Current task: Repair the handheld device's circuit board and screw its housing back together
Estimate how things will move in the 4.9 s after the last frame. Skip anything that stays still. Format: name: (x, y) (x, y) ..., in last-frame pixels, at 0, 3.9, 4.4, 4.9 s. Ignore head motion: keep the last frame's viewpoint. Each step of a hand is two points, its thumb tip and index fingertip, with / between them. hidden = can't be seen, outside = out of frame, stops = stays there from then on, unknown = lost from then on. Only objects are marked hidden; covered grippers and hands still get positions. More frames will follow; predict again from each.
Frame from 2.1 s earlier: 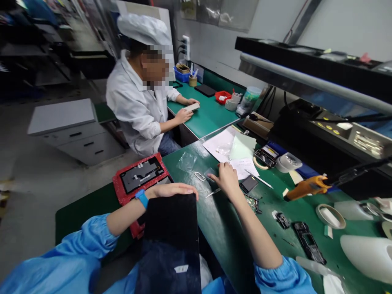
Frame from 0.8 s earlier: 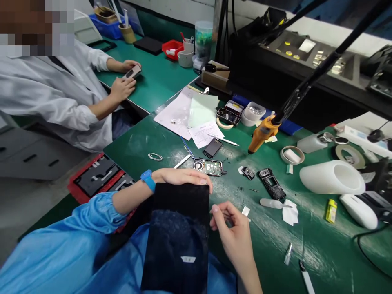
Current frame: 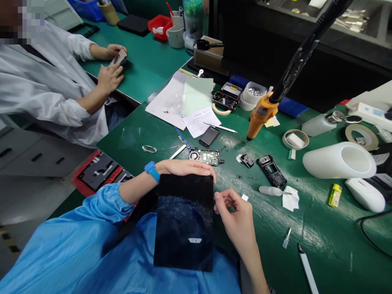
black tablet with glossy screen: (185, 221) (199, 187) (195, 193) (198, 201)
left hand: (213, 174)/(214, 185) (218, 169)/(220, 172) (218, 166)/(217, 168) (217, 160)/(221, 167)

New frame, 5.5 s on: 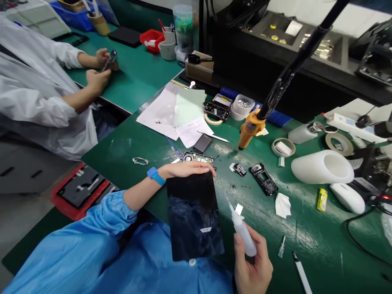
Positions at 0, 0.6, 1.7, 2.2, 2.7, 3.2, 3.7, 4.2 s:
black tablet with glossy screen: (194, 216) (193, 217) (192, 216) (192, 217) (191, 216) (190, 215) (189, 210) (189, 209)
small translucent squeeze bottle with needle tip: (244, 234) (232, 230) (231, 237) (231, 246) (233, 260) (233, 280) outside outside
left hand: (213, 171)/(215, 178) (211, 178)/(215, 180) (211, 178)/(214, 181) (211, 178)/(214, 180) (210, 178)/(214, 180) (208, 178)/(213, 178) stops
right hand: (235, 233)/(241, 225) (225, 223)/(227, 222) (225, 231)/(226, 233) (225, 238)/(227, 240) (225, 251)/(226, 254) (226, 270)/(228, 272) (227, 286)/(229, 288) outside

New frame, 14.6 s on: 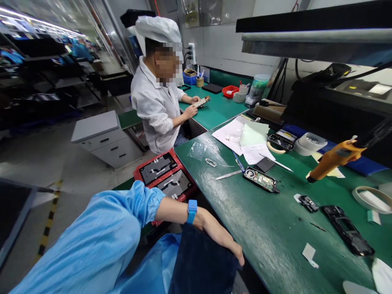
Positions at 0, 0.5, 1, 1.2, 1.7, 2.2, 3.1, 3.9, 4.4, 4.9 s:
black tablet with glossy screen: (204, 265) (199, 285) (198, 284) (199, 284) (198, 280) (196, 274) (193, 270) (192, 270) (195, 268) (208, 246)
left hand: (241, 267)/(227, 270) (237, 273)/(220, 278) (229, 290)/outside (231, 290)/outside (230, 283)/(216, 292) (228, 278)/(216, 285) (226, 265)/(215, 276) (227, 270)/(217, 274) (224, 263)/(217, 269) unknown

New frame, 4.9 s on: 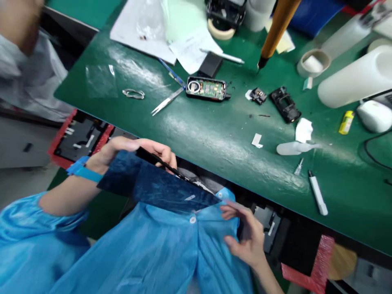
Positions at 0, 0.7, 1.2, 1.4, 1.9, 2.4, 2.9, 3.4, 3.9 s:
black tablet with glossy screen: (170, 180) (174, 149) (177, 142) (177, 140) (176, 146) (179, 140) (179, 138) (173, 143) (161, 189)
small translucent squeeze bottle with needle tip: (292, 149) (298, 151) (266, 161) (264, 160) (267, 161) (270, 164) (271, 167) (288, 160) (282, 158)
right hand: (226, 230)/(230, 202) (288, 152)/(288, 153) (260, 156)/(257, 161) (259, 155)/(256, 158) (261, 155)/(258, 160) (263, 158)/(260, 162) (264, 163)/(260, 165) (274, 161)/(281, 159) (265, 160)/(294, 152)

